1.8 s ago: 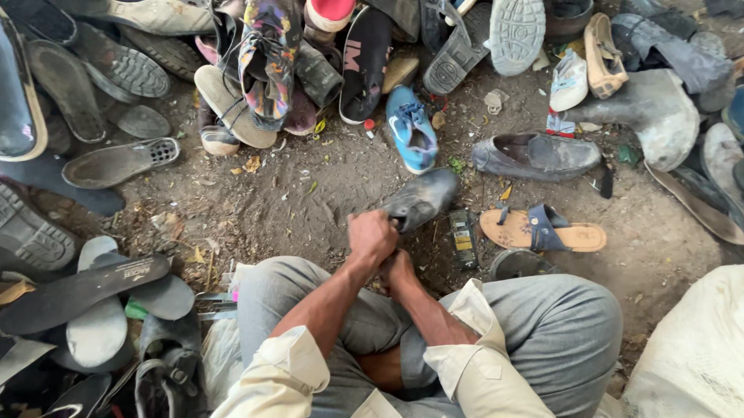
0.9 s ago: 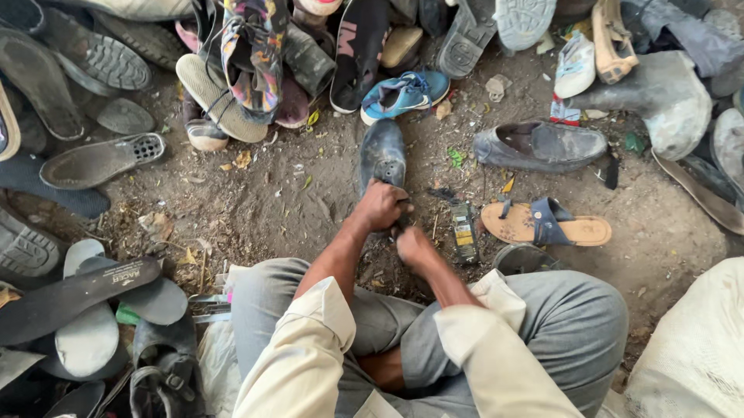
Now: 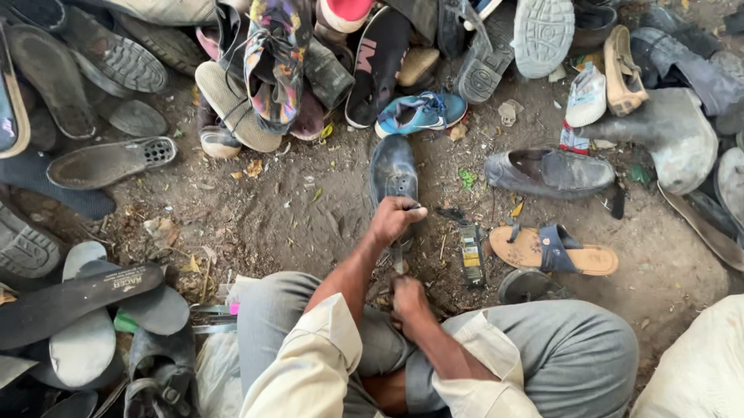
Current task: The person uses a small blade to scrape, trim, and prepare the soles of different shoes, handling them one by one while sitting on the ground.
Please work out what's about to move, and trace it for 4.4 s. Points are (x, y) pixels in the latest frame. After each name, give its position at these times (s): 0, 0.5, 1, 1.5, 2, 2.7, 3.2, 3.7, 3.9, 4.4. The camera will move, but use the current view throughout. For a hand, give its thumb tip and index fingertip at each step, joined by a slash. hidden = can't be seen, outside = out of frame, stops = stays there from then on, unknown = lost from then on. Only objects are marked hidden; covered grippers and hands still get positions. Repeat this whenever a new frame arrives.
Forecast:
black rubber shoe (upper): (394, 180) (391, 175) (398, 172) (397, 171) (399, 172) (402, 184) (353, 208) (353, 204) stops
small red-handled knife: (399, 267) (397, 256) (412, 242) (409, 254) (413, 253) (418, 251) (414, 224) (405, 227) (401, 229) (392, 232)
left hand: (424, 208)/(421, 205) (423, 202)/(420, 209) (409, 242)/(413, 232) (423, 227)/(424, 216) (429, 222)/(426, 210) (414, 229)/(412, 230) (417, 212)/(410, 199) (416, 192)/(409, 186) (414, 190)/(405, 187) (409, 193)/(396, 177)
right hand: (396, 278)/(390, 287) (393, 272)/(389, 282) (413, 246)/(401, 249) (409, 269)/(396, 267) (396, 252)/(395, 262) (412, 250)/(408, 258) (415, 227)/(414, 236) (392, 250)/(391, 255) (389, 247)/(385, 250) (390, 242)/(387, 252)

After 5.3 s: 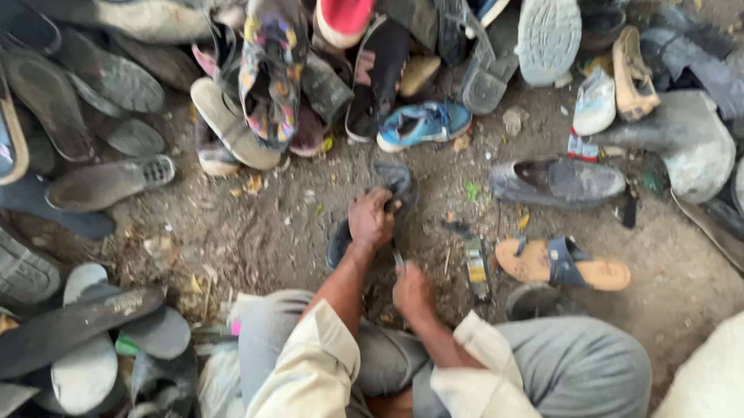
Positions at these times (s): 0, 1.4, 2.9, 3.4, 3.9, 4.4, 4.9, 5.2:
black rubber shoe (upper): (370, 216) (372, 215) (351, 200) (351, 198) (356, 214) (337, 222) (335, 217) (334, 215)
small red-handled knife: (399, 261) (395, 250) (394, 254) (381, 284) (386, 260) (411, 237) (408, 255) (403, 246)
left hand: (398, 200)/(391, 194) (394, 189)/(386, 196) (391, 210)/(344, 172) (388, 206)/(346, 171) (374, 200)/(341, 197) (396, 261)/(406, 207) (394, 244)/(396, 204) (399, 235)/(397, 201)
right hand: (401, 268)/(404, 273) (398, 258)/(399, 257) (395, 260)/(399, 266) (383, 286)/(383, 287) (385, 259)/(389, 266) (409, 241)/(413, 244) (409, 264)/(411, 271) (402, 253)/(404, 260)

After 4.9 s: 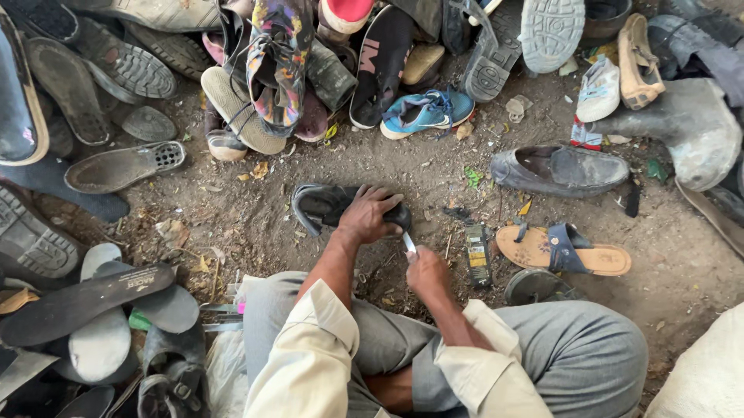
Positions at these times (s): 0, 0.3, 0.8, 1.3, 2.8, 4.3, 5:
black rubber shoe (upper): (339, 207) (339, 205) (346, 233) (351, 235) (342, 228) (345, 224) (351, 225)
small red-handled knife: (410, 246) (406, 237) (410, 234) (408, 222) (391, 229) (376, 265) (377, 265)
left hand: (397, 235)/(399, 195) (402, 226)/(400, 192) (398, 202)/(374, 184) (402, 199)/(401, 193) (392, 196)/(383, 171) (374, 201)/(363, 183) (375, 195)/(364, 179)
right hand: (412, 254)/(414, 262) (405, 244)/(407, 251) (411, 237)/(415, 242) (411, 227)/(412, 231) (391, 233)/(392, 235) (376, 268)/(381, 274) (378, 269)/(382, 273)

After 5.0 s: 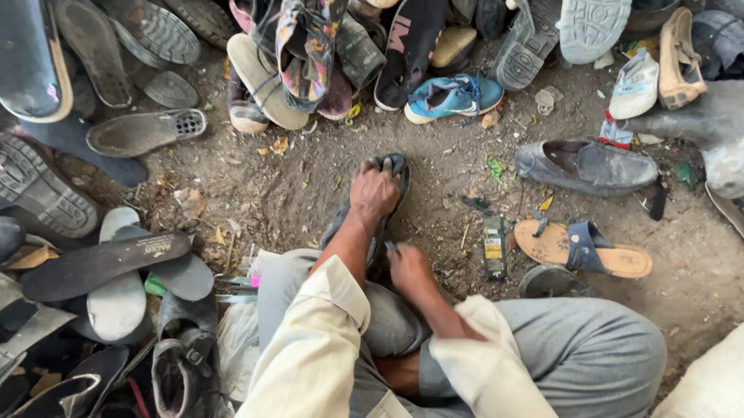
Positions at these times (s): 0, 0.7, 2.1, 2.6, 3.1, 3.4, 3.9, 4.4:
black rubber shoe (upper): (370, 207) (369, 207) (371, 185) (369, 189) (310, 170) hidden hidden hidden
dark shoe sole with grid heel: hidden hidden (422, 248) (422, 248) (422, 248) (422, 248) (395, 208) (401, 193)
small red-handled knife: (392, 250) (386, 250) (437, 229) (436, 227) (439, 223) (434, 221) (446, 224) (449, 215)
left hand: (397, 178)/(386, 162) (397, 177)/(387, 162) (390, 214)/(378, 186) (393, 195)/(387, 164) (317, 174)/(306, 165) (177, 219)/(150, 213) (410, 223)/(391, 208) (371, 199)/(365, 174)
right hand: (392, 253)/(396, 258) (388, 253)/(382, 255) (435, 243)/(439, 245) (436, 241)/(439, 245) (439, 236)/(442, 242) (433, 235)/(437, 242) (444, 239)/(450, 243) (442, 231)/(448, 234)

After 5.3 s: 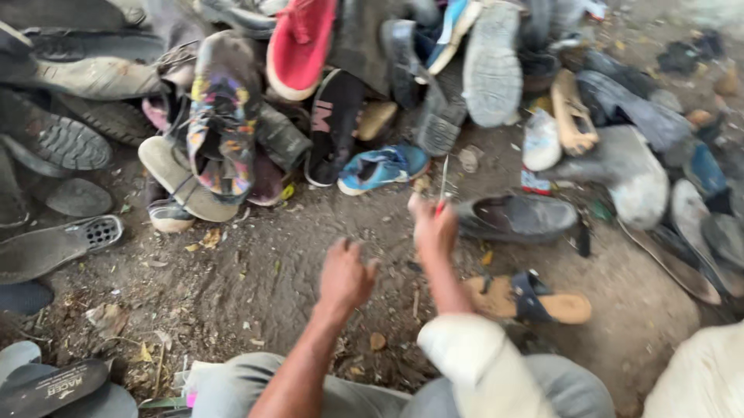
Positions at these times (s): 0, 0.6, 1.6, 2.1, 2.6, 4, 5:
small red-handled knife: (443, 188) (463, 219) (407, 261) (427, 206) (369, 275) (358, 280) hidden
blue sneaker: (384, 168) (384, 168) (384, 168) (394, 188) stops
grey lace-up shoe: (442, 116) (448, 155) (344, 237) (351, 254) (365, 241) (374, 251) (376, 250)
left hand: (376, 262)/(358, 244) (381, 250)/(369, 245) (352, 288)/(334, 268) (334, 291)/(335, 285) (343, 283)/(346, 281) (349, 289)/(350, 285) (352, 285)/(348, 286)
right hand: (413, 199)/(426, 212) (467, 182)/(457, 183) (396, 282)/(407, 272) (416, 218)/(437, 207) (380, 289)/(389, 293) (367, 298)/(375, 289) (365, 310)/(373, 303)

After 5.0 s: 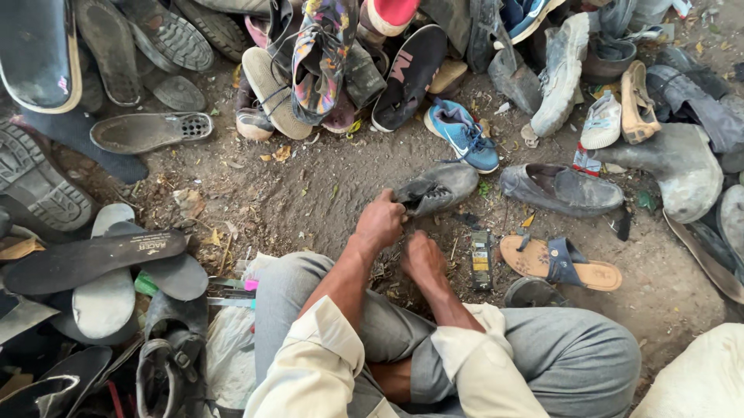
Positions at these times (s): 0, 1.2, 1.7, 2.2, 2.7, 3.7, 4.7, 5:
small red-handled knife: hidden (395, 255) (404, 255) hidden hidden hidden hidden (412, 271)
grey lace-up shoe: (435, 189) (436, 193) (429, 192) (436, 195) (433, 187) (388, 176) (371, 191) (368, 199)
left hand: (404, 217)/(399, 218) (404, 215)/(403, 215) (418, 231)/(418, 225) (422, 227)/(420, 223) (422, 213)/(416, 214) (429, 213)/(426, 210) stops
right hand: (408, 245)/(415, 242) (393, 258)/(391, 269) (405, 253)/(402, 264) (397, 258)/(392, 262) (390, 259)/(383, 265) (423, 241)/(422, 250) (418, 263)/(419, 270) (409, 269)/(410, 277)

